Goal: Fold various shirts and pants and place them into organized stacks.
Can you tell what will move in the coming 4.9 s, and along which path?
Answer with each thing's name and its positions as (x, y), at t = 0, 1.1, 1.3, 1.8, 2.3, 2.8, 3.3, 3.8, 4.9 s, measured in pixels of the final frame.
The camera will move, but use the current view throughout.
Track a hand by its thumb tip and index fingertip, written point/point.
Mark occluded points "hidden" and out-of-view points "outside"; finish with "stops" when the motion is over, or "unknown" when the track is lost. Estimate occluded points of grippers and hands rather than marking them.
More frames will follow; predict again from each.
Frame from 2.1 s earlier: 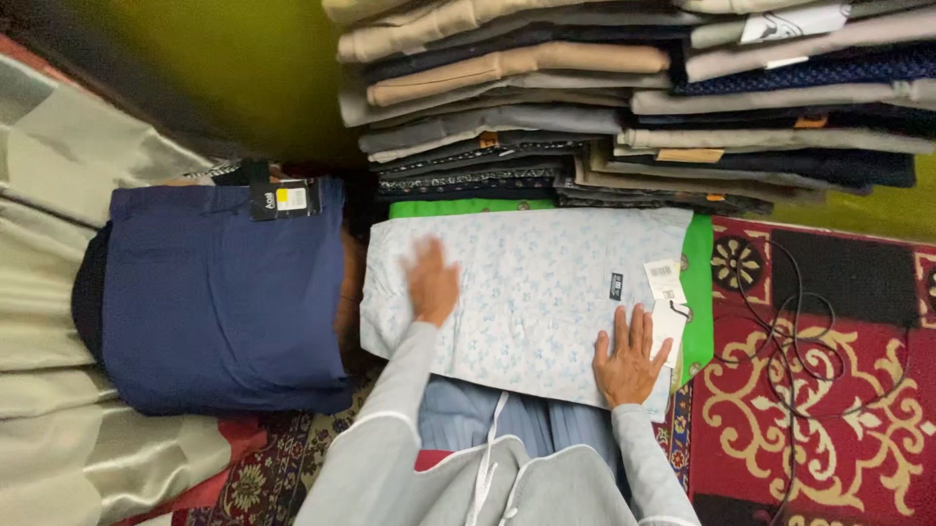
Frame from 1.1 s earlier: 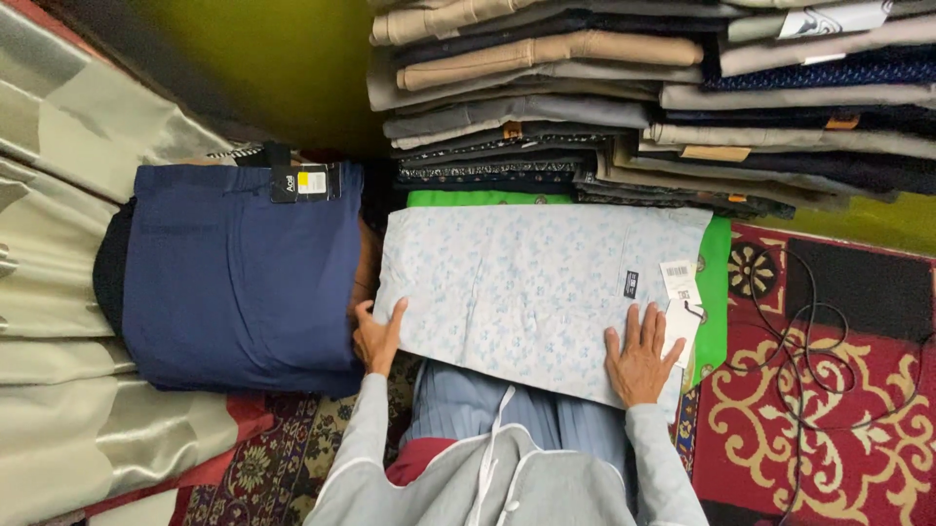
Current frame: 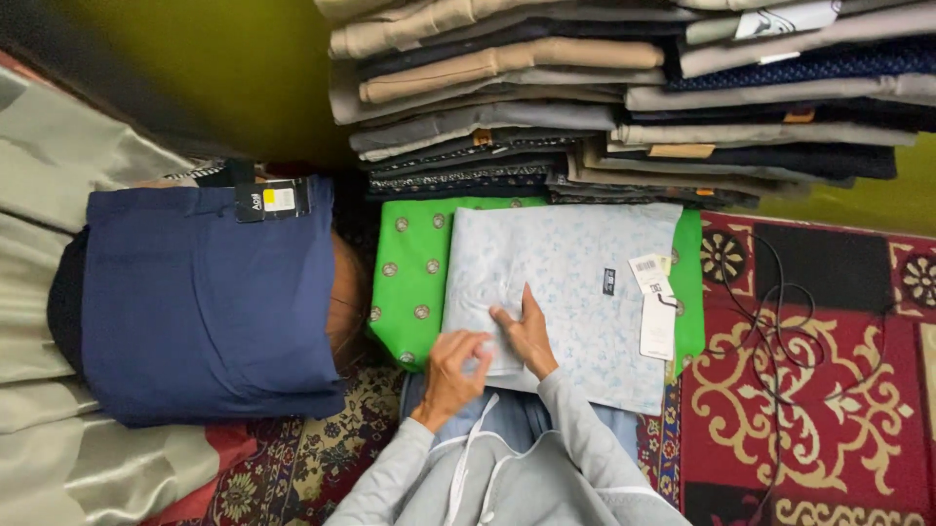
light blue floral shorts: (563, 300) (553, 292) (553, 291) (552, 292) (552, 290) (555, 297) (537, 296) (563, 299) (568, 296)
left hand: (491, 350)/(493, 340) (493, 284)/(476, 254) (486, 336)/(474, 300) (483, 342)/(467, 307) (464, 320)/(449, 291) (463, 288)/(451, 285) (452, 284)/(444, 275) (499, 296)/(496, 271) (596, 405)/(597, 355)
right hand: (487, 309)/(518, 274) (529, 313)/(527, 295) (528, 314)/(526, 296) (515, 268)/(536, 242) (514, 333)/(532, 307) (500, 333)/(525, 308) (424, 368)/(470, 298) (560, 340)/(564, 311) (609, 369)/(622, 368)

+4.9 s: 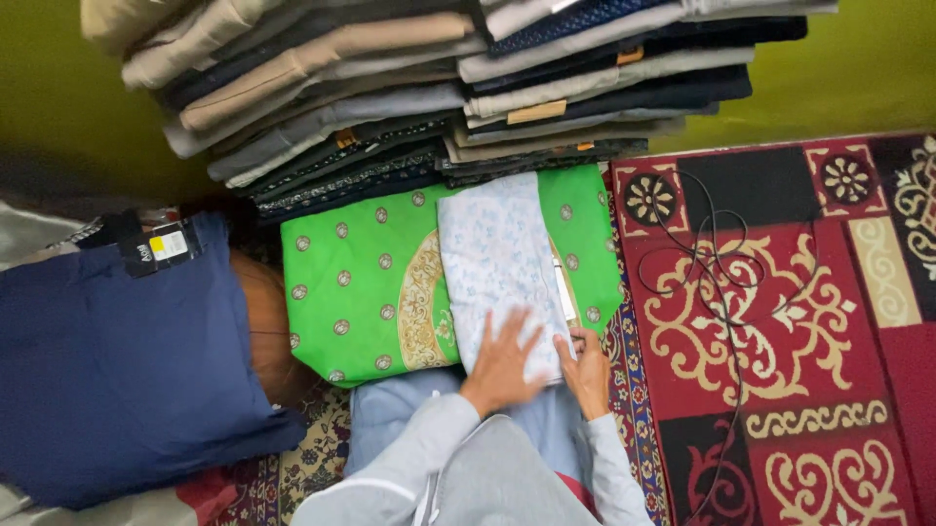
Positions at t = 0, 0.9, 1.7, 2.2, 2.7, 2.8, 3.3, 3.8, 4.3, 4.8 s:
light blue floral shorts: (503, 278) (483, 299) (468, 295) stops
left hand: (547, 379)/(541, 330) (368, 291)/(386, 284) (389, 297)/(354, 275) (460, 310)/(444, 270) (459, 310)/(441, 269) (459, 310)/(441, 269) (459, 313)/(441, 270) (459, 315)/(441, 273) (382, 336)/(370, 335) (378, 332)/(363, 335)
right hand: (557, 339)/(571, 335) (593, 285)/(580, 243) (546, 300)/(563, 299) (543, 260)/(554, 243) (539, 258)/(536, 269) (538, 249)/(535, 259) (538, 233)/(541, 239) (481, 286)/(486, 254) (479, 286)/(491, 250) (477, 283)/(492, 248)

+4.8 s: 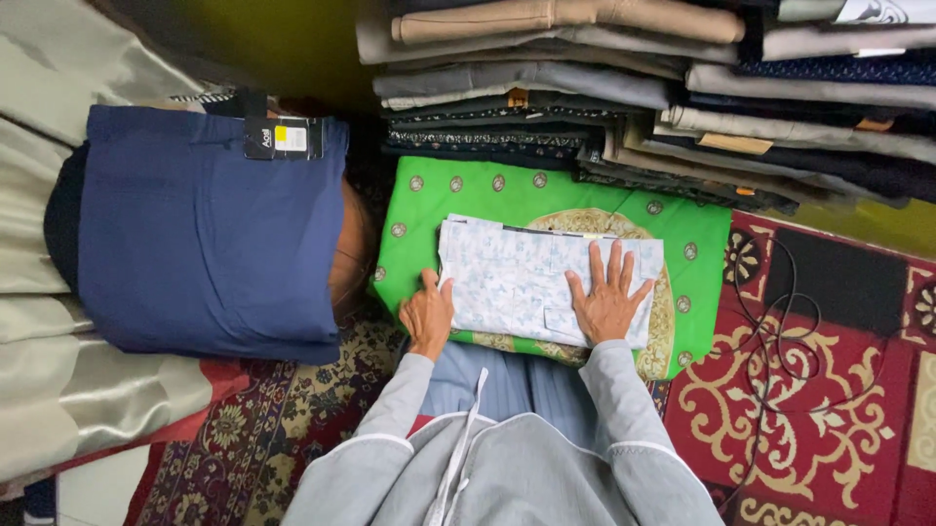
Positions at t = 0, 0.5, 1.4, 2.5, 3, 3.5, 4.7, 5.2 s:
light blue floral shorts: (547, 283) (545, 283) (540, 264) (545, 271) (559, 143) outside outside outside
left hand: (450, 283)/(434, 280) (508, 270)/(487, 228) (451, 286)/(435, 259) (450, 279)/(458, 271) (357, 155)/(382, 111) outside outside outside
right hand: (567, 274)/(593, 245) (572, 274)/(596, 245) (632, 294)/(661, 287) (644, 304)/(636, 296) (793, 240)/(762, 220) outside outside outside

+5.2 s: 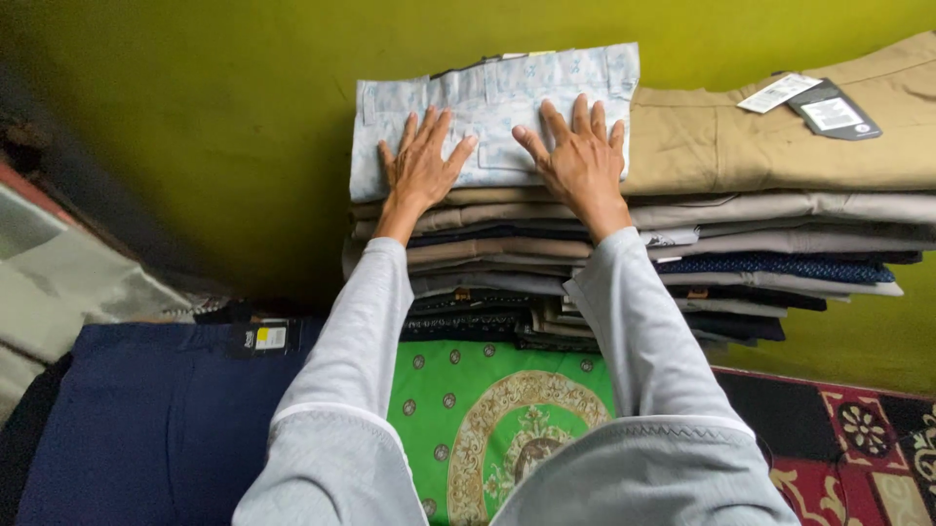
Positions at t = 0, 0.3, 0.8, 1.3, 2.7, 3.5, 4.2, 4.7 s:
light blue floral shorts: (493, 124) (509, 120) (480, 108) stops
navy blue shorts: (154, 427) (154, 427) (154, 427) (150, 485) (48, 496) outside hidden outside
left hand: (475, 142)/(448, 112) (475, 144)/(449, 110) (360, 413)/(353, 398) (300, 396)/(297, 393) (190, 453)/(144, 435) outside outside (296, 442)/(295, 442)
right hand: (517, 134)/(547, 103) (518, 150)/(548, 111) (482, 334)/(480, 331) (441, 468)/(434, 434) (273, 357)/(278, 364) (28, 483)/(84, 463) outside (866, 425)/(905, 408)

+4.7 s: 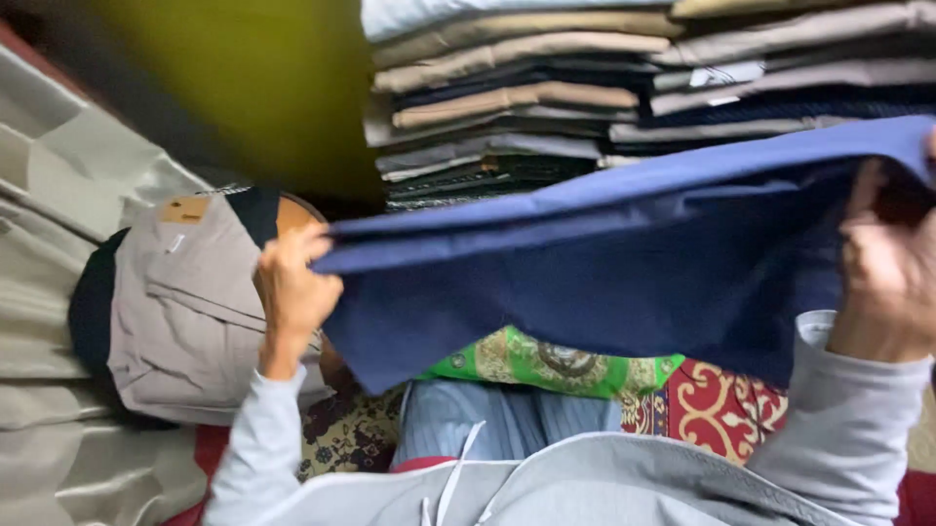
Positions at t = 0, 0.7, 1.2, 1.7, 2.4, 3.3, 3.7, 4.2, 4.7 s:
navy blue shorts: (614, 256) (534, 314) (532, 330) (527, 327) (525, 329) (527, 332) (544, 292) (534, 310) (534, 310)
left hand: (334, 248)/(333, 247) (377, 371)/(392, 365) (372, 393)/(388, 401) (425, 301)/(428, 277) (429, 261)/(427, 256) (405, 297)/(389, 293) (403, 226)/(396, 216) (405, 250)/(395, 238) (409, 287)/(392, 285)
right hand: (872, 178)/(913, 152) (686, 406)/(701, 406) (683, 395)/(699, 383) (667, 333)/(682, 340) (649, 258)/(656, 254) (651, 266)/(668, 259) (715, 241)/(729, 236) (534, 294)/(536, 270) (536, 299)/(541, 273)

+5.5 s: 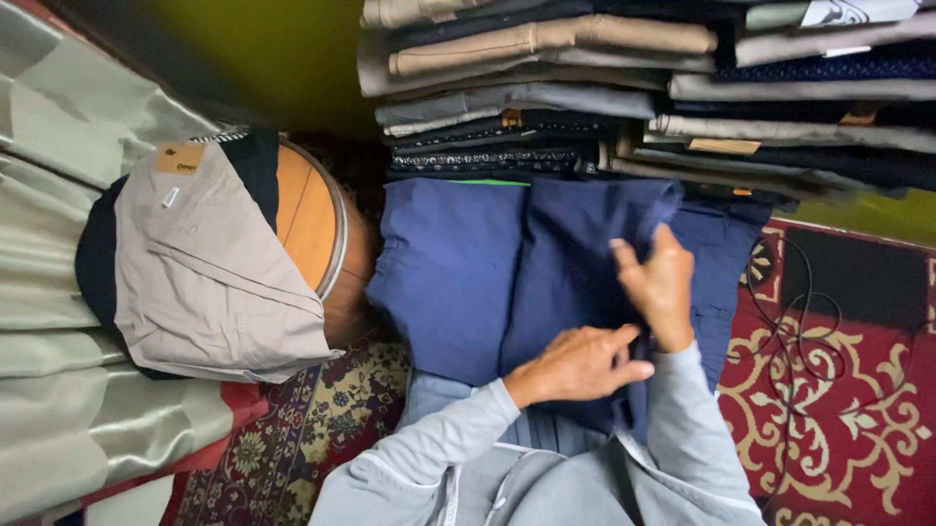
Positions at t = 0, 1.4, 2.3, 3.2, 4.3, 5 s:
left hand: (645, 373)/(635, 344) (473, 240)/(471, 212) (460, 217)/(446, 186) (545, 272)/(563, 251) (462, 234)/(430, 199) (537, 340)/(545, 307)
right hand: (616, 246)/(636, 237) (603, 283)/(631, 262) (610, 288)/(638, 268) (607, 287)/(635, 268) (610, 290)/(639, 270) (606, 284)/(634, 264)

